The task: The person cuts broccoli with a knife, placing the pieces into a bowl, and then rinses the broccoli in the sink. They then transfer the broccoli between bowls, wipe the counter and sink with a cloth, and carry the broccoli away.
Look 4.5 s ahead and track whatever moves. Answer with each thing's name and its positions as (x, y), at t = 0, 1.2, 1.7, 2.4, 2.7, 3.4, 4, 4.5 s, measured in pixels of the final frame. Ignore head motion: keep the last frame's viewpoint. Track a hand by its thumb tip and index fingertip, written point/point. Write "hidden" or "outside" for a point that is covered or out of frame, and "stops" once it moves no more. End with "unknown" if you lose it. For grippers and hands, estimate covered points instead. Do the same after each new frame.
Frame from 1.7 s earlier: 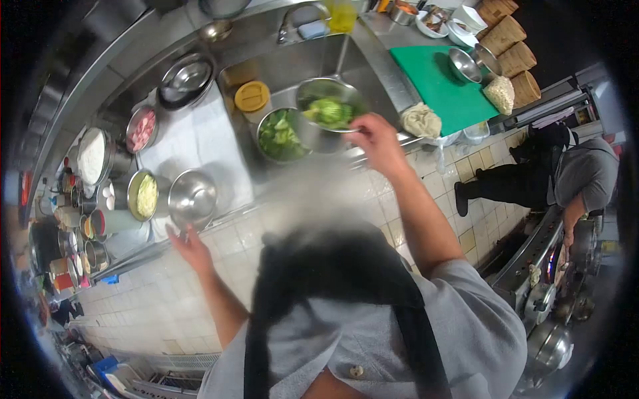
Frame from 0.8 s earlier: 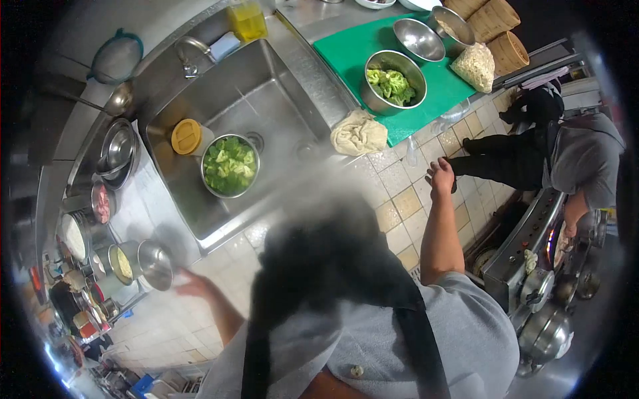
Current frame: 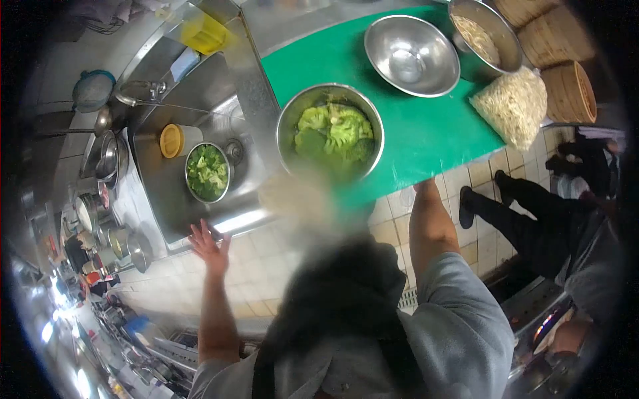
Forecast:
left hand: (226, 233)/(201, 219) (228, 236)/(202, 220) (231, 234)/(203, 220) (167, 93)/(167, 94) (175, 93)/(177, 91) (194, 224)/(188, 216) (186, 224)/(181, 221) (187, 221)/(185, 218)
right hand: (423, 155)/(419, 154) (416, 165)/(411, 164) (420, 208)/(428, 207) (460, 202)/(468, 190) (392, 137)/(406, 118) outside outside unknown

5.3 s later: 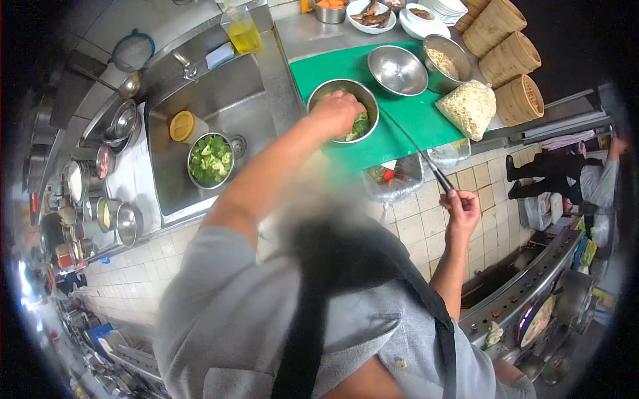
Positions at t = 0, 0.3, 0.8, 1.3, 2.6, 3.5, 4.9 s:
long black-handled knife: (423, 155) (404, 158) (418, 152) (474, 162) (420, 175) (443, 197) (451, 179)
broccoli floret: hidden (357, 114) (342, 116) (391, 157) (419, 167) (403, 82) (403, 82)
left hand: (349, 119)/(361, 107) (343, 113)/(357, 98) (341, 112)/(344, 96) (401, 161)/(396, 145) (425, 172)/(426, 166) (358, 80)/(348, 76) (361, 101)/(363, 85)
right hand: (453, 190)/(457, 191) (423, 196)/(426, 193) (429, 200)/(438, 195) (461, 195)/(466, 185) (443, 210)/(449, 206) (454, 227)/(451, 232) (460, 210)/(456, 216)

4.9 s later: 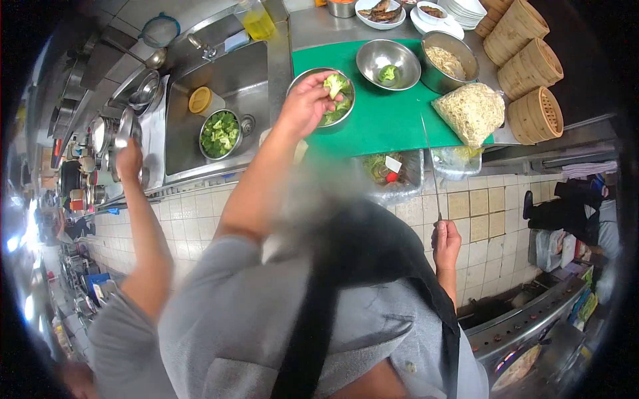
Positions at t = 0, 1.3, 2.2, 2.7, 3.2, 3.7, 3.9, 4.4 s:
long black-handled knife: (435, 185) (412, 161) (420, 209) (440, 213) (434, 197) (434, 182) (432, 175) (422, 166)
broccoli floret: (336, 86) (406, 159) (384, 168) (396, 79) stops
broccoli floret: hidden hidden hidden hidden hidden (346, 89) (360, 117) (390, 142)
left hand: (330, 87)/(336, 72) (409, 161)/(413, 150) (385, 166)/(386, 156) (379, 55)/(364, 40) (326, 94)/(327, 89) (331, 77)/(336, 76) (360, 102)/(369, 96) (384, 136)/(393, 130)
right hand: (441, 220)/(436, 227) (432, 215)/(431, 221) (428, 243)/(427, 248) (441, 238)/(435, 244) (439, 232)/(434, 239) (440, 225)/(433, 233) (438, 219)/(432, 227) (437, 218)/(433, 224)

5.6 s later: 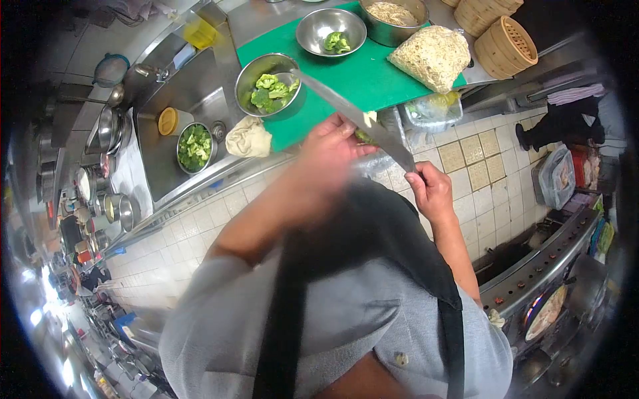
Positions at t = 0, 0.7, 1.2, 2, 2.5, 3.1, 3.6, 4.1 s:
long black-handled knife: (366, 124) (375, 131) (403, 171) (398, 163) (403, 137) (368, 130) (362, 131) (369, 129)
broccoli floret: (366, 128) (369, 136) (335, 74) (313, 43) stops
broccoli floret: hidden hidden hidden hidden (302, 78) (358, 121) stops
left hand: (352, 119)/(363, 111) (370, 148)/(368, 129) (336, 82)/(331, 64) (273, 85)/(273, 74) (288, 83)/(292, 64) (352, 124)/(344, 106) (353, 133)/(346, 113) (350, 134)/(340, 116)
right hand: (408, 171)/(414, 170) (418, 178)/(422, 183) (422, 198)/(423, 207) (421, 192)/(422, 202) (426, 182)/(420, 192) (402, 177)/(407, 185) stops

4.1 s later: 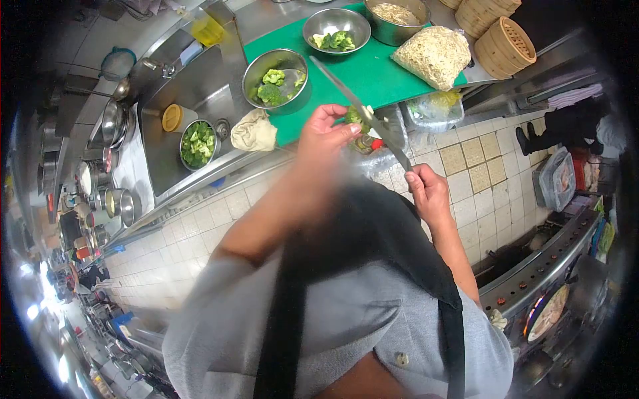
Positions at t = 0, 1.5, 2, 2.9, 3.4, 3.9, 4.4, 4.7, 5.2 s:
long black-handled knife: (373, 122) (393, 160) (419, 170) (417, 172) (418, 170) (414, 168) stops
broccoli floret: (358, 118) (360, 137) (331, 95) (334, 37) stops
left hand: (356, 124)/(346, 107) (349, 130)/(357, 116) (325, 94)/(330, 84) (382, 144)/(392, 132) (367, 150)/(379, 125) (366, 146)/(384, 127) (319, 72)/(324, 65) (271, 67)/(271, 65) (270, 68)/(266, 63)
right hand: (407, 171)/(412, 176) (417, 193)/(421, 195) (434, 204)/(433, 210) (430, 198)/(437, 205) (434, 195)/(444, 199) (431, 193)/(441, 195) (433, 195)/(441, 199) (429, 191)/(438, 196) (432, 196)/(437, 203)

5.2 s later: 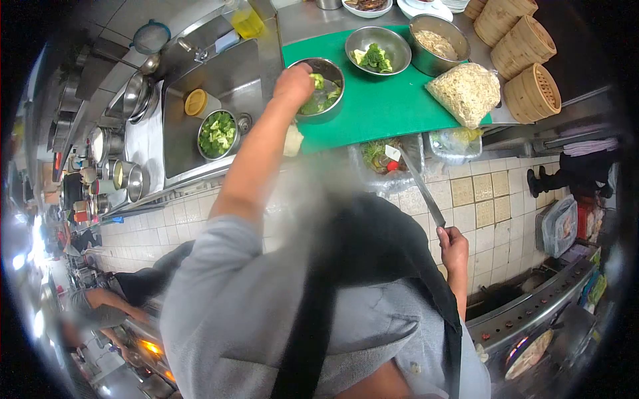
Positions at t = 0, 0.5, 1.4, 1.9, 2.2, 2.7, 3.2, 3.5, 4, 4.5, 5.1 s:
long black-handled knife: (426, 196) (424, 162) (414, 164) (412, 162) (434, 171) (425, 187) (442, 175) (445, 164) (443, 197) (433, 192) (413, 159)
broccoli floret: (316, 81) (368, 105) (404, 134) (401, 134) (390, 134) (374, 54) (369, 42) stops
broccoli floret: (311, 100) (311, 100) (311, 100) (311, 100) (311, 100) (311, 100) (311, 100) (311, 100) (321, 90) (332, 80) (388, 117)
left hand: (308, 75)/(305, 69) (359, 106)/(367, 94) (400, 138)/(405, 125) (396, 138)/(400, 128) (392, 134)/(394, 124) (372, 51)/(364, 42) (321, 75)/(312, 70) (314, 82)/(307, 72) (308, 93)/(310, 85) (322, 78)/(334, 65) (389, 121)/(390, 107)
right hand: (440, 228)/(444, 235) (439, 209)/(441, 214) (433, 212)/(440, 213) (432, 210)/(438, 211) (442, 216)/(444, 220) (437, 224)/(437, 230) (456, 209)/(456, 221) (467, 192)/(471, 202) (462, 227)/(466, 235) (452, 227)/(450, 235) (436, 206)/(433, 211)

